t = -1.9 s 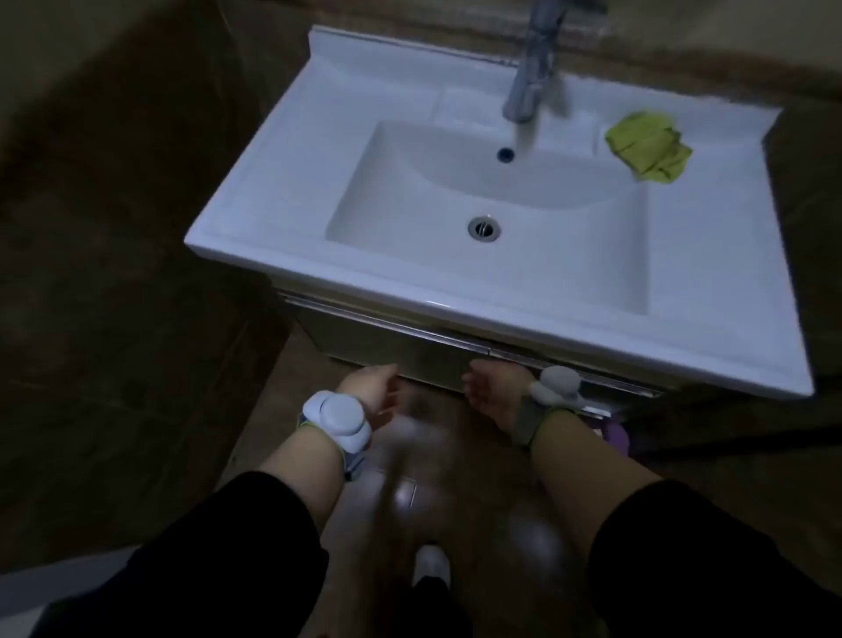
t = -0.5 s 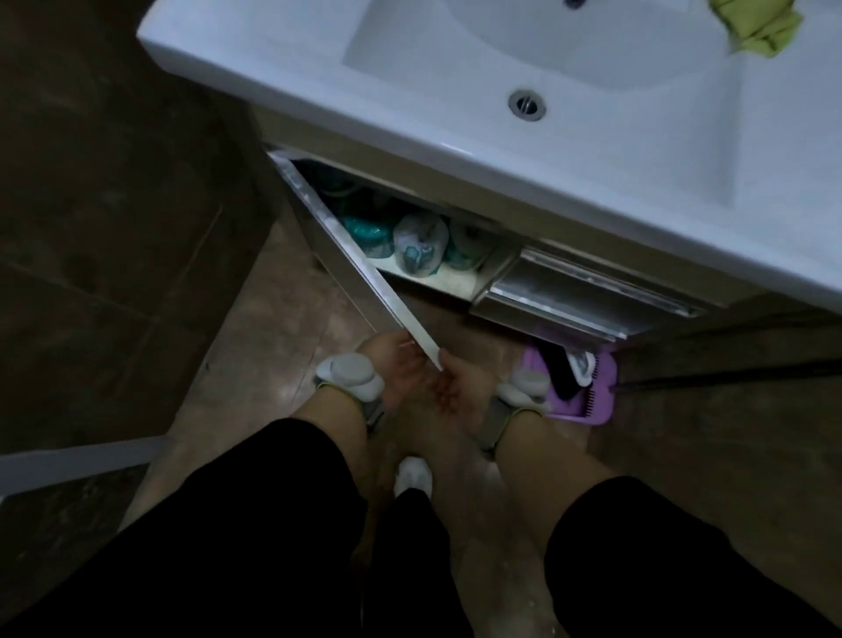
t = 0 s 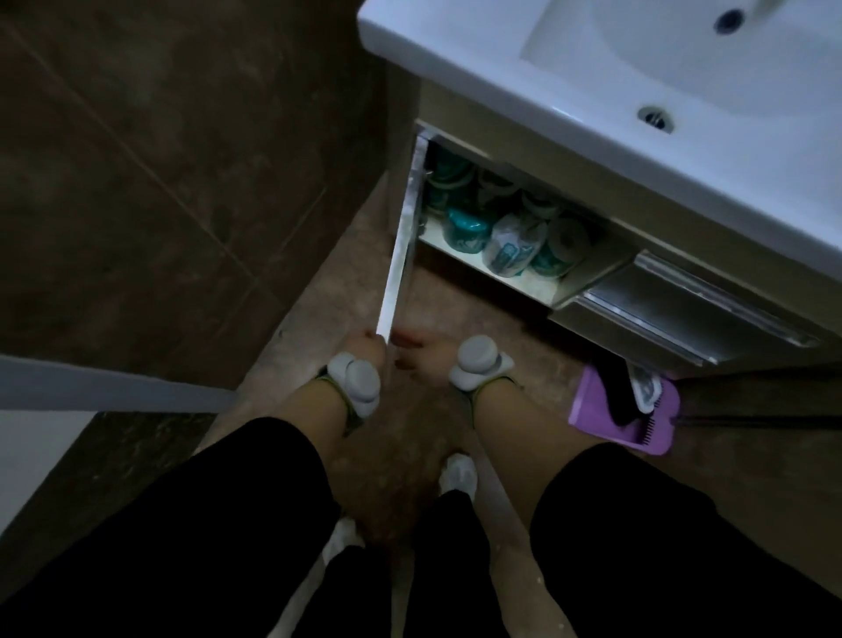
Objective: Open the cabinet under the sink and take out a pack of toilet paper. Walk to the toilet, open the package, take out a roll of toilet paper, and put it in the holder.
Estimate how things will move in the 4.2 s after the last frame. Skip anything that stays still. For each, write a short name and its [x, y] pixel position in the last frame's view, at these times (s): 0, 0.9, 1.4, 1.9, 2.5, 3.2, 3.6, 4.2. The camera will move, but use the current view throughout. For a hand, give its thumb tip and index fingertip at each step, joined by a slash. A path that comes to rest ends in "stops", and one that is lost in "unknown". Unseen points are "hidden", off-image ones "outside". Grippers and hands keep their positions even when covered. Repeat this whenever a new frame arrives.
cabinet door with silver edge: [405, 250] [358, 259] [358, 259] [358, 259] [358, 259] [362, 278] [475, 311] [642, 492]
white and teal plastic toilet paper pack: [513, 245] [513, 245] [501, 239] [487, 262] [474, 316] [459, 394] [612, 452] outside
left hand: [372, 339]/[370, 342] [431, 300]/[422, 291] [438, 291]/[431, 288] [440, 306]/[430, 306] [408, 318]/[389, 302] [323, 349]/[308, 347] [499, 396]/[496, 416] outside
right hand: [395, 357]/[389, 332] [499, 266]/[515, 251] [507, 260]/[501, 256] [494, 278]/[502, 265] [476, 338]/[506, 325] [459, 420]/[493, 400] [607, 477]/[642, 462] outside

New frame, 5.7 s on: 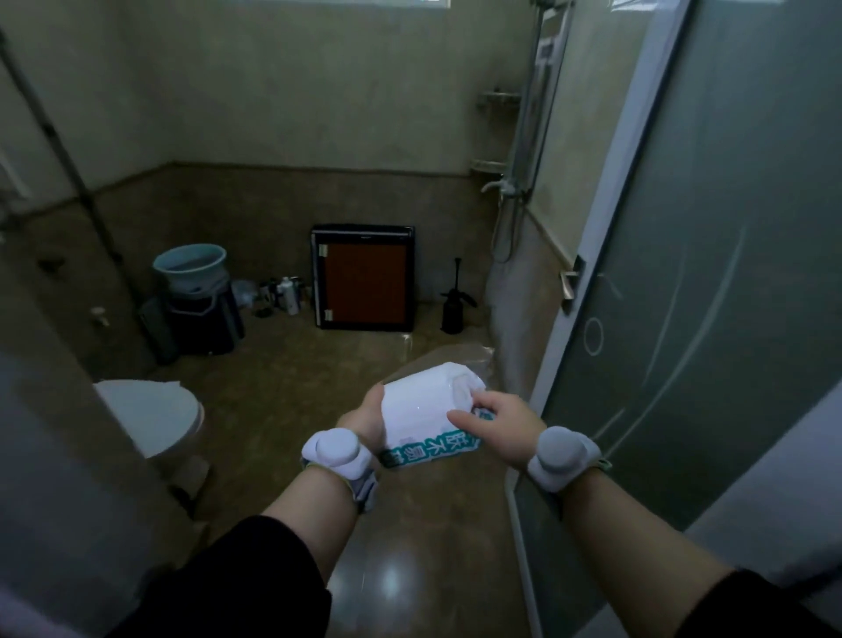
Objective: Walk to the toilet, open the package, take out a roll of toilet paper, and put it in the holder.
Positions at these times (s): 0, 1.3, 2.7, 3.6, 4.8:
white and teal plastic toilet paper pack: [432, 413] [268, 260] [117, 291] [65, 305] [56, 252]
left hand: [381, 374]/[393, 402] [236, 265]/[247, 273] [79, 311]/[92, 306] [15, 337]/[20, 343] [41, 232]/[17, 258]
right hand: [450, 411]/[449, 410] [280, 230]/[281, 219] [135, 254]/[137, 261] [87, 261]/[72, 270] [88, 251]/[37, 245]

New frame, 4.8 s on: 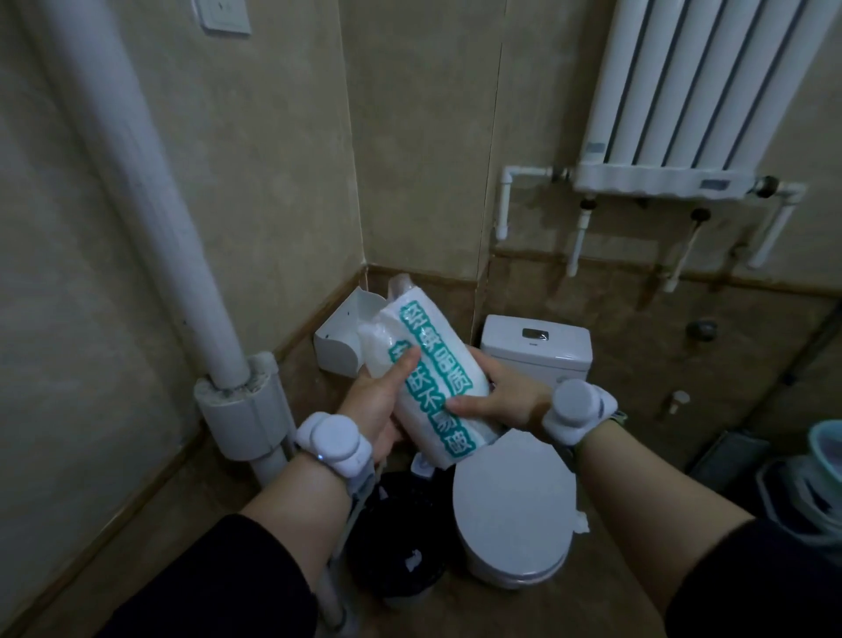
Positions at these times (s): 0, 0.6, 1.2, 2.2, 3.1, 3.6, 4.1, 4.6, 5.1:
white and teal plastic toilet paper pack: [428, 375] [398, 374] [386, 380] [384, 376] [429, 369] [439, 392] [449, 381] [470, 385] [485, 398]
white toilet paper roll: hidden hidden hidden hidden [417, 342] [431, 361] [470, 353] [505, 350] [494, 359]
left hand: [417, 349]/[422, 346] [352, 350]/[400, 351] [329, 355]/[370, 350] [317, 347]/[366, 345] [406, 347]/[436, 358] [403, 358]/[435, 371] [416, 392]/[423, 380] [408, 412]/[419, 391] [431, 352]/[425, 334]
right hand: [444, 405]/[437, 352] [461, 390]/[464, 388] [467, 417]/[455, 402] [484, 360]/[484, 373] [438, 373]/[453, 317] [457, 350]/[454, 324] [483, 359]/[471, 341] [535, 346]/[483, 361] [541, 356]/[480, 368]

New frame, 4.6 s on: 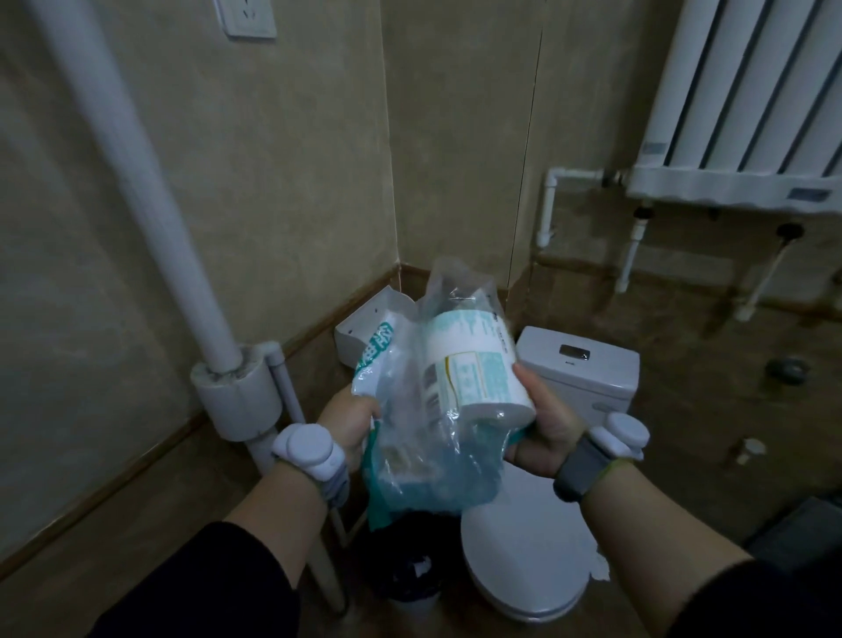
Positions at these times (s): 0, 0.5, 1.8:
white and teal plastic toilet paper pack: [438, 401] [447, 418] [333, 448]
white toilet paper roll: [474, 370] [463, 377] [324, 387]
left hand: [377, 420]/[391, 400] [400, 361]/[401, 342] [285, 359]/[344, 382]
right hand: [500, 370]/[456, 378] [499, 382]/[450, 386] [329, 379]/[335, 347]

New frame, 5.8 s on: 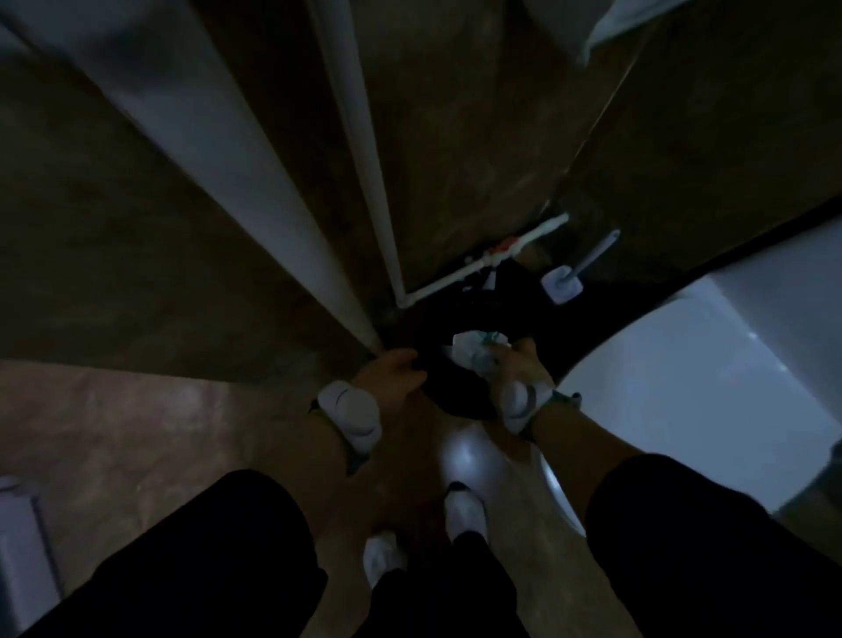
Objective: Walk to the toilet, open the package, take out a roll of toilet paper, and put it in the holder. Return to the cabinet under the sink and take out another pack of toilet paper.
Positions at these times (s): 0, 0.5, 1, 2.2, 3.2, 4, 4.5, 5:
white and teal plastic toilet paper pack: [476, 353] [467, 343] [459, 334] hidden hidden hidden hidden hidden

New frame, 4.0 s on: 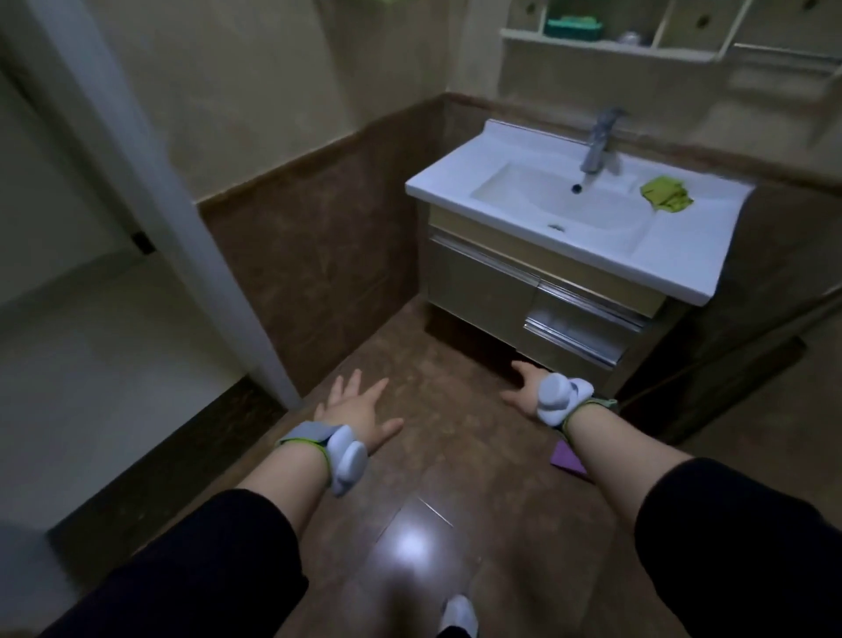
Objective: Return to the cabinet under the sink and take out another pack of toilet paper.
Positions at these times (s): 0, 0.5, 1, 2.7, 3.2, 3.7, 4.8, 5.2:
cabinet door with silver edge: [479, 288] [479, 288] [479, 288] [438, 284] [403, 267] [390, 267] stops
teal toilet paper pack: hidden hidden hidden [461, 289] [461, 289] [461, 289] [454, 291] [433, 305]
left hand: [402, 418]/[385, 373] [451, 306]/[447, 281] [474, 269]/[468, 260] [447, 303]/[447, 313] [380, 287]/[381, 297] [401, 277]/[400, 274] [421, 302]/[420, 308] [416, 320]/[413, 322]
right hand: [497, 394]/[512, 364] [500, 291]/[520, 280] [518, 282]/[524, 285] unknown

